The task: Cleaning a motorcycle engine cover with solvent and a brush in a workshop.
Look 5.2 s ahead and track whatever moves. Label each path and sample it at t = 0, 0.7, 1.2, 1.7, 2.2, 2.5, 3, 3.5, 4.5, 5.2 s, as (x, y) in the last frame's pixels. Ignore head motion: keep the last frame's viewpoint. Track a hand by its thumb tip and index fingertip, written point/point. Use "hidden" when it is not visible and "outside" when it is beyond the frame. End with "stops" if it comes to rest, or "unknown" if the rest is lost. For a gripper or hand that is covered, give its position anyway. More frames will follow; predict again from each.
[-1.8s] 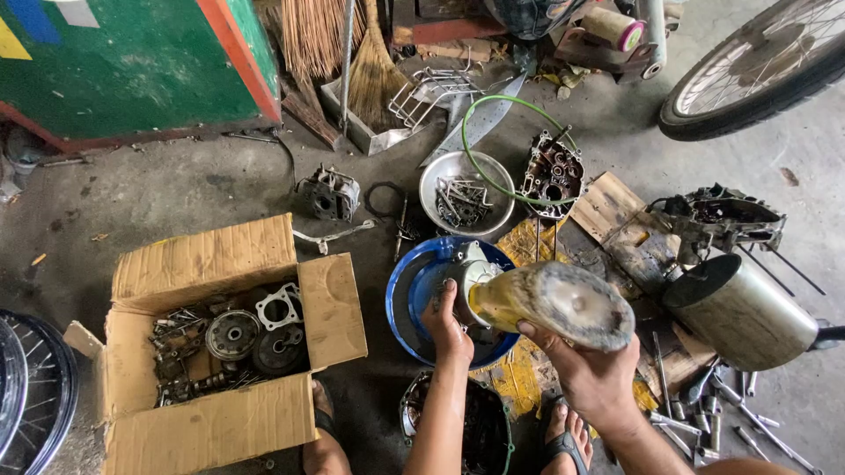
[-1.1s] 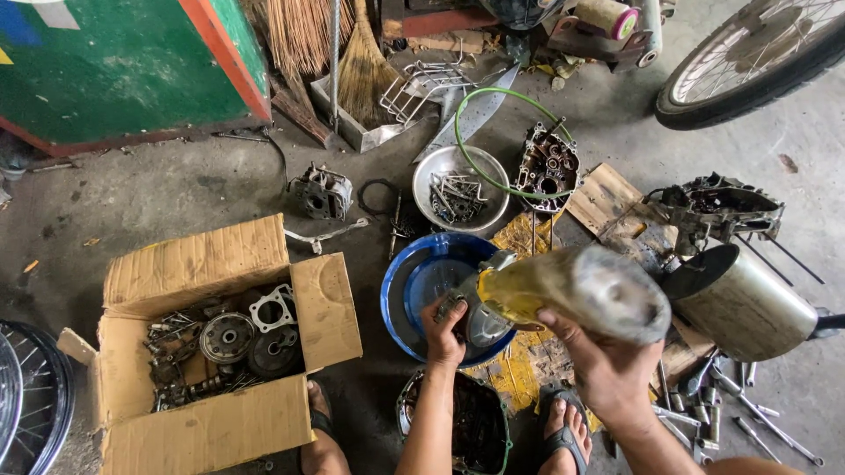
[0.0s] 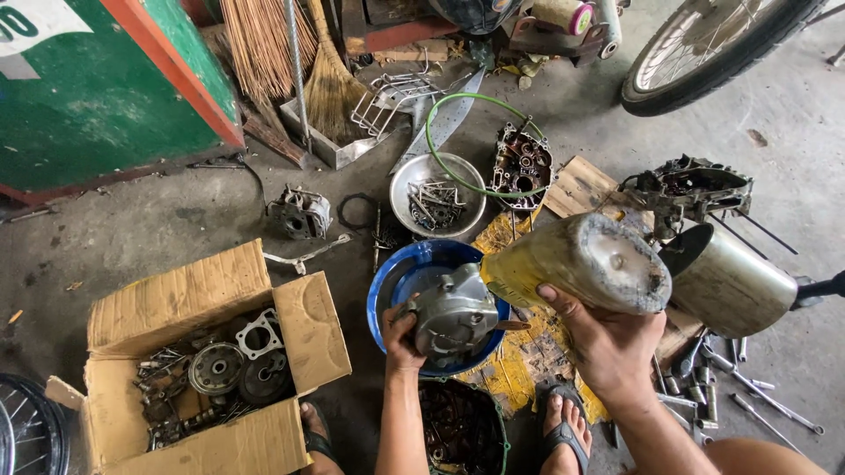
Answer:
clear plastic bottle of yellow solvent: (577, 267) (572, 276) (557, 276) (534, 292) (510, 291) (536, 273) (601, 260) (603, 257) (593, 263) (560, 296)
grey engine cover with stator coils: (452, 314) (435, 301) (445, 284) (453, 277) (457, 312) (480, 314) (452, 282) (458, 270) (461, 278) (483, 283)
left hand: (407, 317)/(414, 299) (394, 305)/(414, 284) (407, 294)/(423, 277) (415, 287)/(435, 274) (417, 293)/(449, 281) (429, 286)/(449, 278) (391, 289)/(424, 268) (406, 291)/(432, 261) (400, 287)/(433, 267) (427, 269)/(464, 260)
right hand: (552, 294)/(583, 256) (545, 307)/(572, 264) (535, 308)/(550, 270) (513, 325)/(531, 281) (494, 328)/(504, 286) (512, 302)/(533, 265) (624, 249)/(627, 251) (614, 253)/(620, 253) (617, 249)/(622, 250) (590, 273)/(546, 267)

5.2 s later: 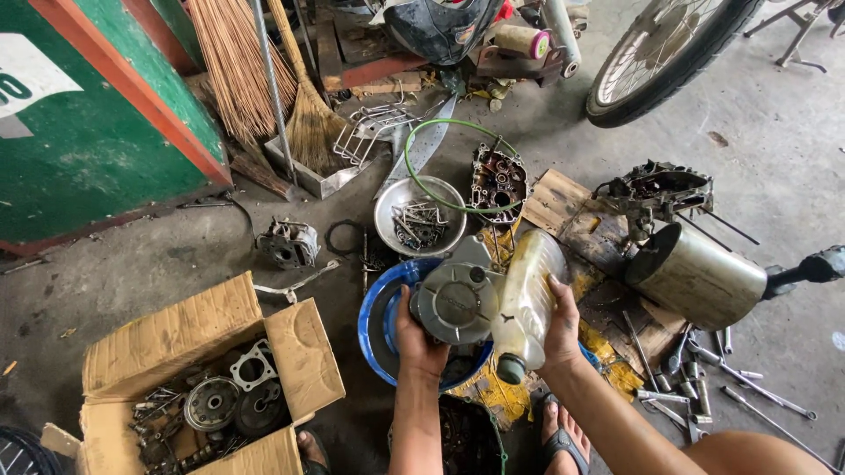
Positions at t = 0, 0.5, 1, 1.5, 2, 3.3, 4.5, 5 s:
clear plastic bottle of yellow solvent: (528, 303) (527, 295) (504, 298) (556, 254) (522, 296) (524, 295) (500, 305) (494, 318)
grey engine cover with stator coils: (457, 297) (463, 296) (457, 300) (419, 310) (423, 319) (448, 327) (429, 317) (417, 315)
left hand: (402, 288)/(438, 277) (464, 304)/(441, 276) (480, 330)/(445, 279) (370, 314)/(405, 296) (383, 311)/(418, 290) (400, 310)/(441, 291) (386, 314)/(418, 295) (375, 319)/(411, 295)
right hand: (553, 279)/(515, 277) (551, 277)/(516, 278) (530, 282)/(503, 283) (574, 259)/(577, 242) (508, 329)/(520, 298) (506, 322)/(519, 293) (490, 343)/(500, 299) (487, 359)/(489, 310)

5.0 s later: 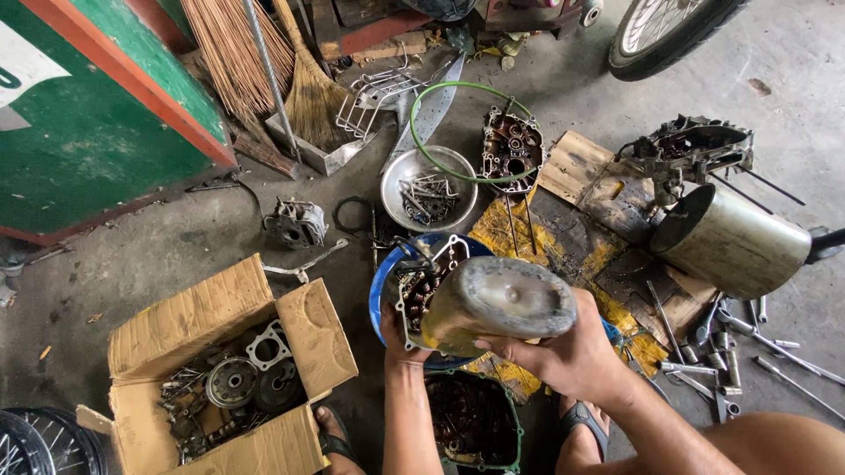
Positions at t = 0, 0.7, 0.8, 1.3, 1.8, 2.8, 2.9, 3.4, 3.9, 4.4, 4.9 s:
clear plastic bottle of yellow solvent: (496, 306) (541, 269) (549, 266) (557, 253) (568, 247) (589, 225) (589, 225) (574, 244) (584, 243) (549, 283) (538, 318)
grey engine cover with stator coils: (425, 297) (448, 289) (447, 283) (446, 287) (447, 283) (422, 286) (418, 284) (427, 285) (410, 294) (374, 287) (372, 289)
left hand: (382, 303)/(418, 276) (401, 278)/(431, 262) (397, 276)/(428, 259) (397, 276)/(424, 259) (405, 282)/(431, 266) (405, 317)/(402, 243) (407, 317)/(396, 242) (425, 329)/(400, 236) (387, 347)/(387, 273) (364, 329)/(379, 277) (378, 333)/(394, 297)
right hand: (490, 350)/(491, 297) (519, 304)/(533, 270) (533, 298)/(541, 260) (532, 286)/(553, 258) (547, 279)/(558, 248) (578, 251)/(618, 224) (598, 245)/(623, 223) (606, 238)/(593, 238) (613, 236)/(599, 235) (537, 329)/(561, 279) (490, 361)/(479, 325)

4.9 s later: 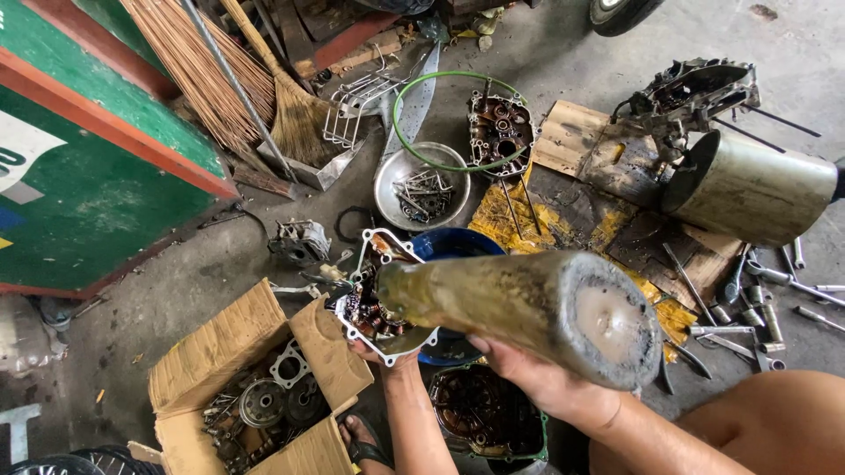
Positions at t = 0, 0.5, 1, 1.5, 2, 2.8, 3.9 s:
clear plastic bottle of yellow solvent: (528, 310) (488, 325) (503, 282) (536, 236) (552, 235) (594, 223) (601, 180)
grey engine cover with stator coils: (382, 298) (382, 296) (400, 295) (384, 298) (398, 287) (413, 243) (385, 264)
left hand: (393, 341)/(405, 302) (382, 315)/(400, 283) (372, 329)/(410, 282) (376, 344)/(362, 263) (400, 336)/(370, 242) (410, 286)/(381, 206) (385, 300)/(355, 228)
right hand: (483, 360)/(471, 325) (470, 377)/(472, 314) (473, 329)/(473, 300) (528, 266)/(546, 235) (529, 261)/(550, 224) (623, 214)/(610, 219) (647, 176)/(615, 166)

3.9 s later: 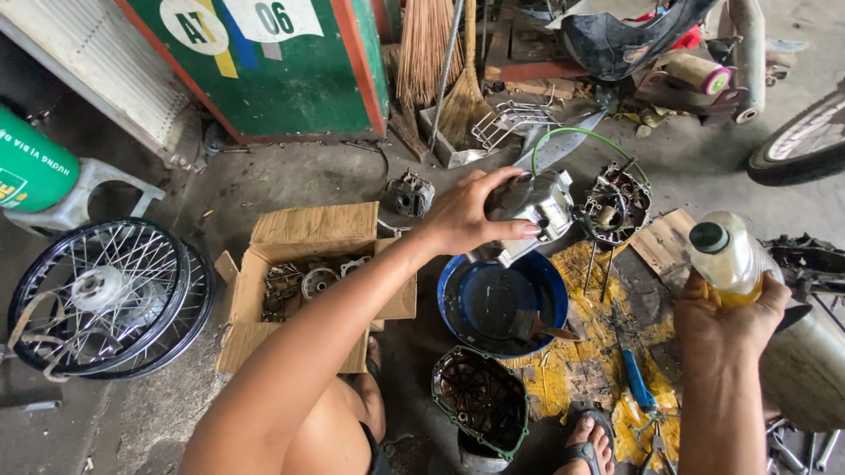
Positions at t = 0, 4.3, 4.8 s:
grey engine cover with stator coils: (531, 212) (346, 201) (354, 206)
left hand: (525, 233)/(516, 178) (354, 220)/(328, 189) (360, 228)/(337, 191)

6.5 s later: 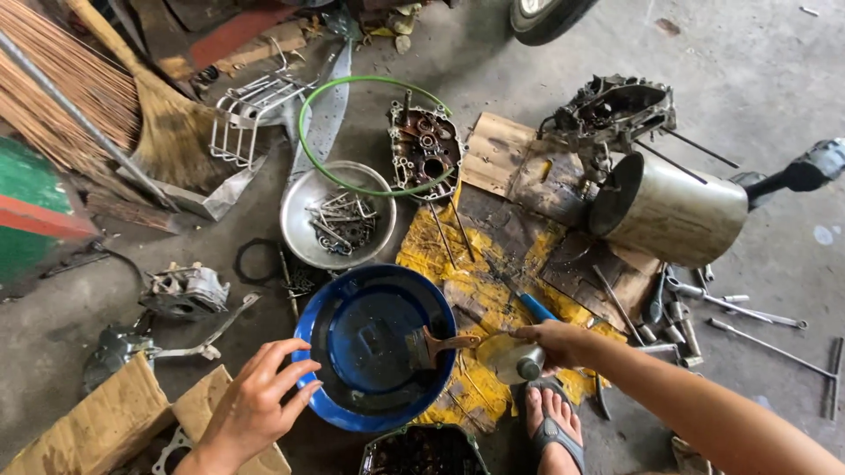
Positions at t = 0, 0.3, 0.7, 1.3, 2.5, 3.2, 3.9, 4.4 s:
dark oily engine cover with green gasket: (422, 453) (422, 453) (422, 453) outside (367, 342) (531, 222) hidden hidden
left hand: (317, 386)/(311, 365) (315, 395)/(310, 377) (304, 384)/(300, 372) outside (281, 420)/(302, 424) (458, 448)/(451, 440) outside/(471, 471) outside
right hand: (515, 330)/(520, 347) (517, 291)/(522, 295) (462, 249)/(475, 240) (440, 250)/(460, 234) (412, 311)/(406, 305) (553, 245)/(553, 248) unknown

